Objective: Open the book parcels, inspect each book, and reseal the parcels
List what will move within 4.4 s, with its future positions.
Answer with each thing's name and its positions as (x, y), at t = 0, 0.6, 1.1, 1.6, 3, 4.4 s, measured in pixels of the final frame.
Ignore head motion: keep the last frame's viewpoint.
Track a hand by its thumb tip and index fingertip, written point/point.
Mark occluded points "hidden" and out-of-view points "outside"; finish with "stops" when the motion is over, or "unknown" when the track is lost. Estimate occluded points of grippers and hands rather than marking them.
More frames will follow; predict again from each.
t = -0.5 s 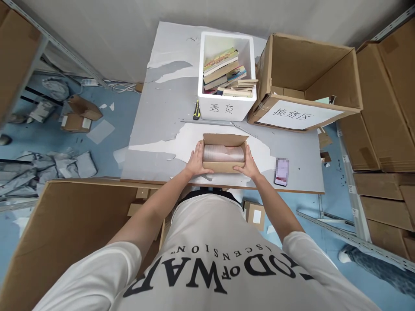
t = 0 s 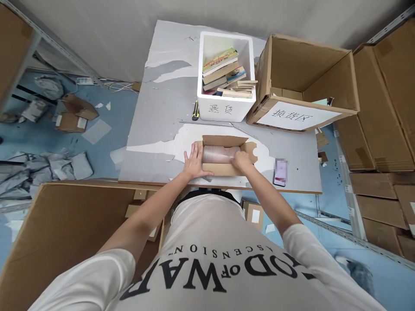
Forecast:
small cardboard box with notched flaps: (224, 155) (225, 155) (225, 154) (220, 145) stops
pink illustrated book: hidden (220, 157) (225, 150) (232, 150) (239, 147) (233, 157)
white translucent wrapping sheet: (220, 155) (221, 154) (224, 143) (233, 137) (156, 152) (145, 169)
right hand: (231, 160)/(235, 156) (225, 156)/(233, 149) (236, 148)/(240, 137) (239, 147)/(240, 135) (244, 157)/(243, 147) (235, 137)/(235, 135)

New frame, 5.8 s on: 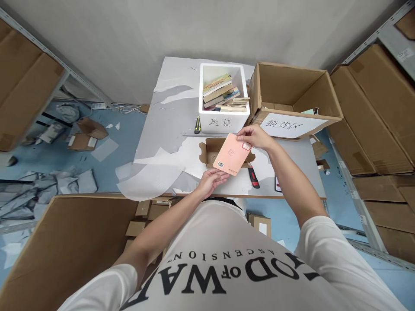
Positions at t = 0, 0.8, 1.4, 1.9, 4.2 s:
small cardboard box with notched flaps: (217, 150) (217, 150) (217, 150) (217, 150) (225, 161)
pink illustrated book: (232, 155) (231, 158) (231, 155) (241, 94) hidden
white translucent wrapping sheet: (151, 178) (151, 178) (151, 178) (151, 178) (183, 186)
left hand: (224, 173)/(225, 171) (220, 169)/(215, 166) (226, 171)/(226, 175) (214, 164)/(216, 166) (211, 185)/(206, 180)
right hand: (235, 140)/(236, 139) (238, 142)/(236, 142) (236, 140)/(236, 143) (253, 93)/(253, 98) (245, 174)/(241, 175)

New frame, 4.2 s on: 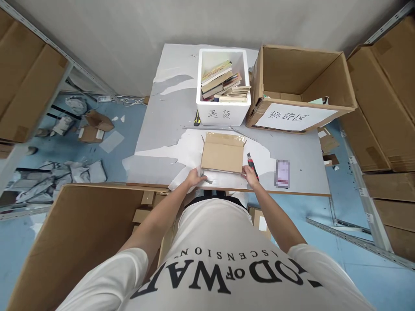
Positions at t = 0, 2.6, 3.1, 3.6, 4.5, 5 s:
small cardboard box with notched flaps: (223, 155) hidden hidden hidden (220, 167) (325, 250)
white translucent wrapping sheet: (180, 179) hidden hidden hidden (209, 187) (286, 205)
red and black utility knife: (252, 166) (217, 164) (248, 173) (262, 163) (255, 164) (255, 164)
right hand: (243, 168)/(240, 169) (225, 168)/(211, 162) (264, 181)/(245, 171) (266, 173)/(270, 163) (233, 191)/(234, 177) (302, 269)/(308, 267)

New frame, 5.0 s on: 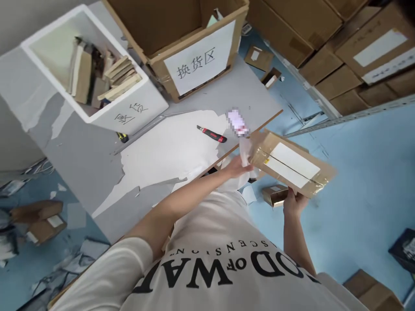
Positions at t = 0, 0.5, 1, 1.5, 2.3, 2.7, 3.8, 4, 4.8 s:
small cardboard box with notched flaps: (292, 164) (284, 196) hidden hidden hidden hidden hidden hidden hidden
white translucent wrapping sheet: (246, 154) (261, 176) hidden hidden hidden hidden hidden hidden hidden
taped cardboard parcel with white label: hidden hidden hidden (203, 224) (203, 224) (203, 224) (198, 232) (190, 246) outside
left hand: (253, 171)/(255, 159) (257, 164)/(252, 156) (150, 189)/(137, 171) (133, 269)/(122, 264) outside (197, 254)/(202, 248) (200, 246)/(202, 237) (190, 267)/(192, 256) outside
right hand: (286, 187)/(290, 181) (279, 201)/(293, 192) (197, 145)/(196, 128) (128, 207)/(115, 191) (138, 288)/(132, 280) (186, 232)/(185, 228) (197, 227)/(194, 228) (187, 237)/(185, 239) outside

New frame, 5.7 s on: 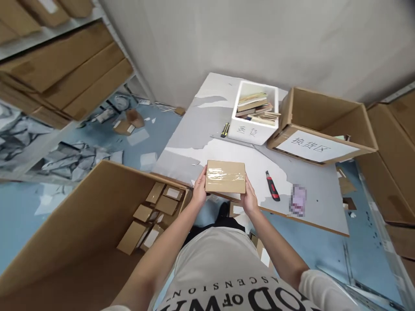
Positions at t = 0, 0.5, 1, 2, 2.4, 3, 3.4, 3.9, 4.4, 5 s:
taped cardboard parcel with white label: (226, 177) (251, 165) (250, 166) (247, 170) (245, 172) (243, 173) (244, 174) (242, 168) stops
left hand: (204, 174)/(206, 166) (236, 159)/(236, 155) (234, 159)/(236, 157) (236, 163)/(236, 165) (236, 164)/(233, 171) (231, 157)/(230, 156) (236, 154)/(238, 154) (225, 166)/(223, 165) (220, 173)/(220, 172) (223, 178)/(223, 176)
right hand: (247, 182)/(244, 172) (270, 172)/(266, 165) (271, 173)/(264, 166) (261, 173)/(257, 174) (256, 170)/(256, 177) (261, 188)/(260, 187) (255, 193)/(254, 193) (265, 167)/(260, 170) (263, 168)/(263, 164) (252, 187)/(254, 180)

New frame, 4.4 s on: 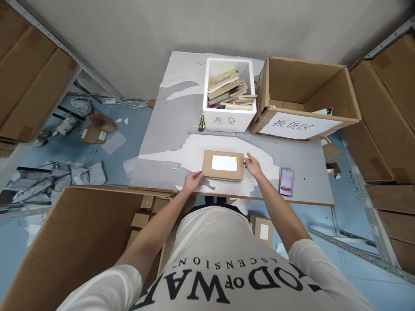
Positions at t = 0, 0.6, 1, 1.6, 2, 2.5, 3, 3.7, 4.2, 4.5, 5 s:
left hand: (202, 174)/(202, 172) (206, 179)/(207, 175) (201, 171)/(202, 169) (203, 169)/(202, 171) (200, 169)/(201, 175) (204, 180)/(202, 172) (203, 178)/(203, 172) (206, 166)/(205, 165) (204, 183)/(204, 176) (205, 180)/(206, 177) (207, 166)/(207, 169)
right hand: (246, 159)/(246, 154) (238, 181)/(239, 172) (242, 173)/(240, 173) (240, 171)/(240, 174) (244, 172)/(241, 174) (239, 185)/(240, 175) (239, 182)/(240, 176) (242, 167)/(240, 170) (242, 187)/(242, 176) (240, 183)/(240, 177) (247, 169)/(247, 174)

